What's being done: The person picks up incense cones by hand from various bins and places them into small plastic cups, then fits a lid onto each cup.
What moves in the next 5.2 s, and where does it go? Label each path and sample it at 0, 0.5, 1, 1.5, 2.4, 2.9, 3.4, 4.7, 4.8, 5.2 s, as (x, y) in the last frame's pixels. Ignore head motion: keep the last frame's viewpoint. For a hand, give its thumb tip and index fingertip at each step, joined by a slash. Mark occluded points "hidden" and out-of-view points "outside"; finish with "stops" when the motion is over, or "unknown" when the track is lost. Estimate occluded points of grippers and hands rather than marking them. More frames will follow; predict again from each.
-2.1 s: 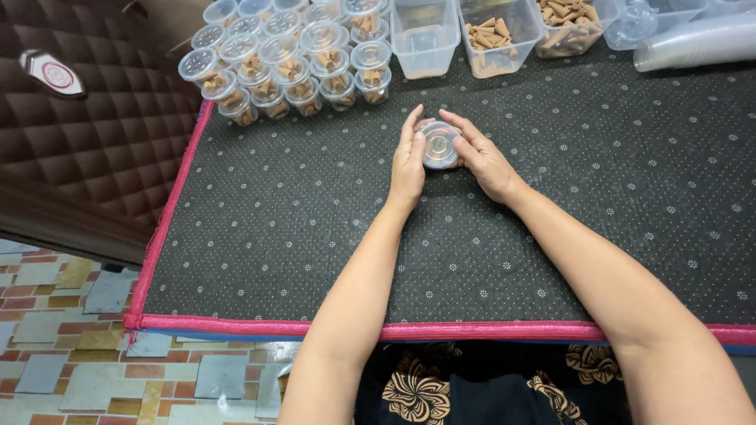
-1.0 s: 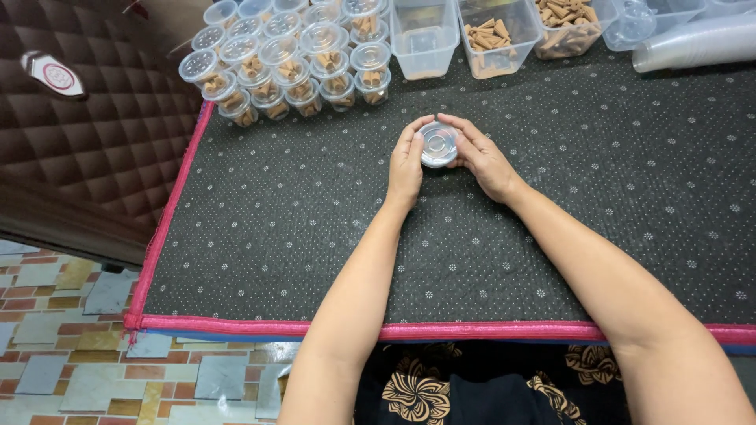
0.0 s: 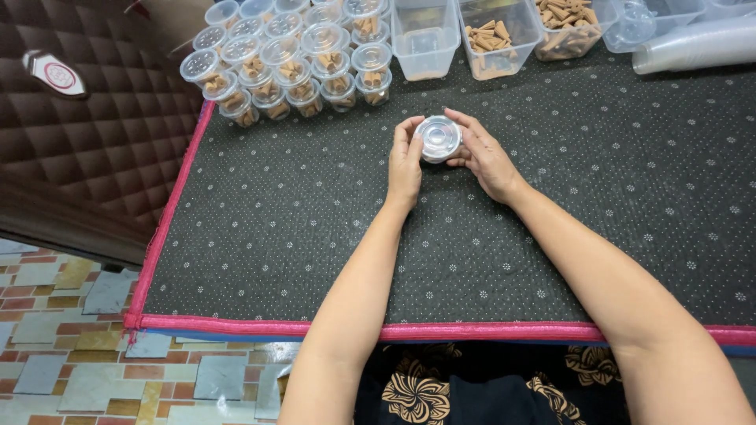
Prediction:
lidded clear plastic cup of incense cones: (438, 139) (441, 136) (440, 143) (442, 142) (431, 99) (374, 50) (367, 39) stops
long stack of nested clear plastic cups: (699, 46) (699, 46) (699, 46) (699, 46) (699, 46) (699, 46) (699, 46) (699, 46) (699, 46) (724, 38)
left hand: (418, 134)/(422, 118) (428, 138)/(415, 118) (420, 133)/(429, 117) (425, 135)/(427, 122) (442, 144)/(413, 109) (396, 98)/(360, 62) (393, 91)/(356, 55) (432, 123)/(431, 91) (436, 128)/(443, 99) (465, 129)/(488, 112)
right hand: (464, 128)/(447, 111) (462, 130)/(452, 111) (460, 132)/(450, 111) (461, 131)/(453, 111) (457, 89)/(451, 91) (417, 41)/(398, 41) (409, 32)/(388, 35) (452, 47)/(442, 34) (505, 51)/(490, 37) (726, 60)/(735, 27)

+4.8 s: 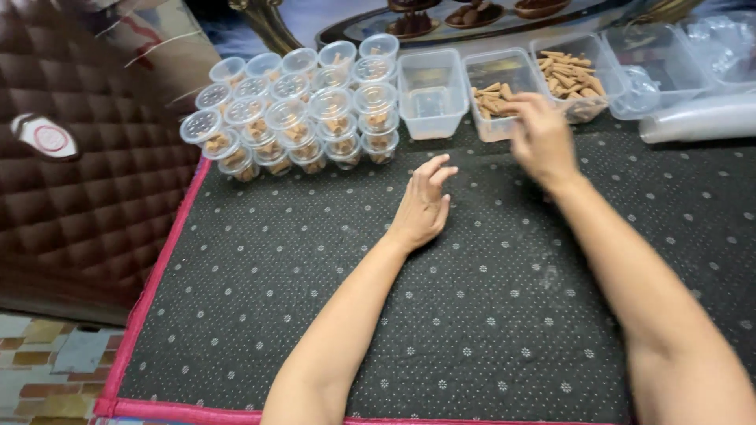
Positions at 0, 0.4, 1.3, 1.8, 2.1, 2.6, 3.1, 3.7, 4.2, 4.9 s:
small clear plastic cup: hidden hidden (671, 127) (646, 134) (541, 155) (488, 157) (492, 156) (488, 153) (489, 158) (491, 159)
long stack of nested clear plastic cups: (709, 120) (737, 114) outside outside outside (649, 95) stops
brown incense cone: hidden hidden hidden hidden hidden hidden hidden (495, 89) (481, 148) (485, 163)
left hand: (445, 196)/(454, 169) (477, 199)/(502, 185) (654, 148)/(688, 106) (634, 157)/(665, 115) (545, 174)/(534, 137) (500, 169)/(475, 138) (505, 173)/(477, 139) (504, 165)/(476, 135) (508, 170)/(479, 137) (505, 176)/(478, 139)
right hand: (516, 122)/(501, 109) (737, 137)/(746, 107) (705, 118)/(706, 118) (713, 126)/(716, 112) (705, 135)/(696, 114) (650, 121)/(633, 109) (496, 101)/(492, 99) (489, 93)/(487, 86) (487, 156)/(485, 157) (472, 97)/(482, 125)

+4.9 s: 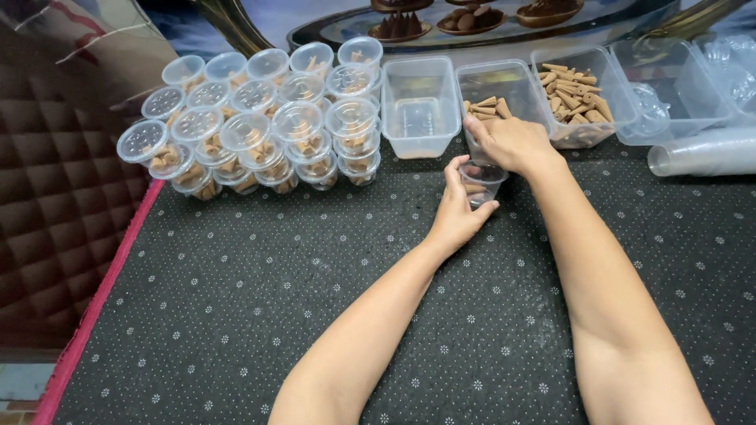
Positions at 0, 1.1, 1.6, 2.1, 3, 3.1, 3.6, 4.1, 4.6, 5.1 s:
brown incense cone: hidden (484, 122) (487, 141) (483, 159) (477, 189) (477, 191) (478, 192) (480, 191) (477, 187) hidden
brown incense cone: hidden hidden hidden hidden hidden hidden hidden (473, 128) (476, 127) (472, 173)
left hand: (497, 204)/(467, 160) (488, 197)/(459, 157) (494, 195)/(462, 147) (496, 196)/(467, 143) (491, 195)/(463, 152) (494, 201)/(465, 154) (496, 202)/(471, 153) (496, 204)/(472, 155) (493, 195)/(464, 151) (496, 197)/(464, 149)
right hand: (462, 114)/(473, 143) (481, 123)/(489, 126) (494, 147)/(488, 146) (483, 181)/(483, 177) (492, 110)/(514, 130) (480, 113)/(490, 135) (467, 116)/(474, 145) (465, 130)/(474, 142) (481, 131)/(478, 126) (477, 182)/(474, 179)

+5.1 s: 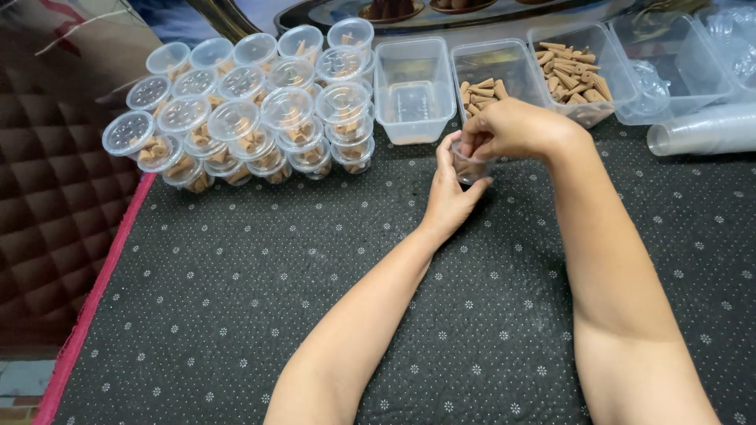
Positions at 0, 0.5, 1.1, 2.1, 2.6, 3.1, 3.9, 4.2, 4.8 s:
small clear plastic cup: (471, 163) (475, 164) (479, 165) (479, 164) (480, 165) (469, 157) (480, 162) (488, 165) (490, 166)
brown incense cone: (468, 156) (472, 172) hidden hidden hidden hidden hidden hidden hidden
brown incense cone: hidden hidden hidden hidden (480, 105) (475, 122) (478, 166) hidden hidden
left hand: (493, 181)/(459, 131) (494, 183)/(462, 134) (495, 185)/(466, 136) (496, 186)/(468, 136) (494, 186)/(468, 137) (485, 175)/(454, 130) (495, 180)/(466, 132) (500, 184)/(477, 135) (498, 188)/(479, 137)
right hand: (473, 166)/(470, 163) (464, 110)/(465, 112) (455, 94)/(471, 125) (452, 99)/(467, 127) (447, 98)/(472, 132) (486, 132)/(478, 126) (616, 54)/(604, 57) (692, 78)/(667, 56) (655, 67)/(670, 80)

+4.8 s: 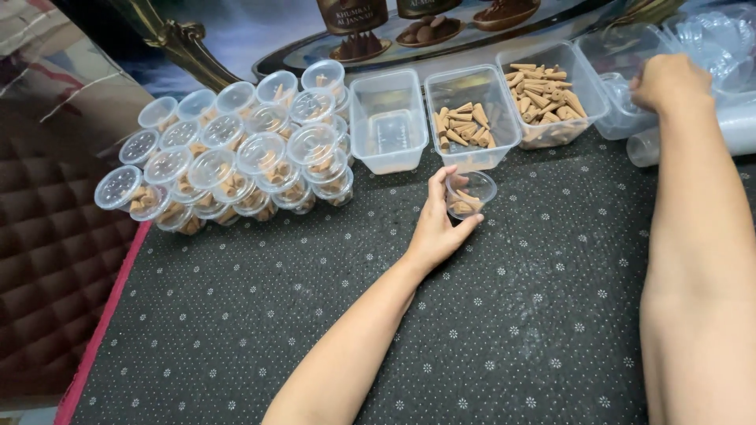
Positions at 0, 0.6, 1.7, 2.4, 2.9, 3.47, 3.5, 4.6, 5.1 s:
small clear plastic cup: (469, 195) (477, 225) (447, 297) (442, 281) (442, 287) (437, 294) (437, 295) (431, 301) (443, 293)
round clear plastic lid: hidden (531, 174) (446, 287) (446, 271) (444, 283) (436, 289) (436, 289) (431, 298) (443, 291)
left hand: (479, 216)/(455, 168) (487, 250)/(451, 190) (467, 317)/(428, 248) (468, 310)/(438, 261) (447, 294)/(434, 262) (415, 275)/(427, 257) (414, 274)/(428, 256) (412, 273)/(409, 251) (418, 276)/(414, 251)
right hand: (636, 79)/(654, 90) (544, 170)/(537, 158) (453, 303)/(444, 280) (466, 275)/(467, 254) (462, 277)/(458, 258) (455, 289)/(441, 254) (453, 290)/(440, 255) (450, 289)/(437, 265) (462, 277)/(458, 255)

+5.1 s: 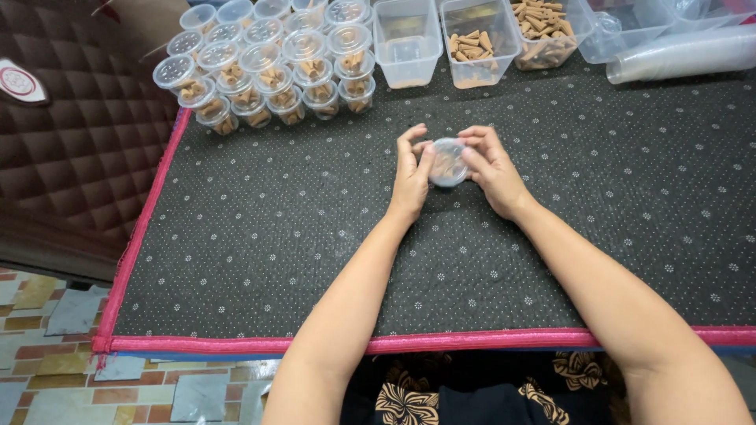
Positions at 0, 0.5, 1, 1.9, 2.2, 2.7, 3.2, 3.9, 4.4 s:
small clear plastic cup: (448, 164) (442, 180) (449, 178) (463, 163) (456, 178) (456, 180) (455, 182) (464, 176) (460, 179)
round clear plastic lid: (448, 162) (442, 177) (449, 176) (463, 161) (456, 175) (456, 179) (455, 181) (464, 174) (460, 176)
left hand: (430, 145)/(426, 130) (434, 147)/(443, 145) (442, 153)/(445, 148) (449, 160)/(442, 149) (445, 155)/(442, 144) (446, 153)/(446, 143) stops
right hand: (464, 148)/(461, 135) (451, 163)/(452, 153) (452, 162)/(454, 150) (470, 145)/(471, 137) (452, 160)/(454, 153) (456, 156)/(456, 153) (451, 159)/(453, 156) (463, 152)/(464, 150) (460, 155)/(459, 152)

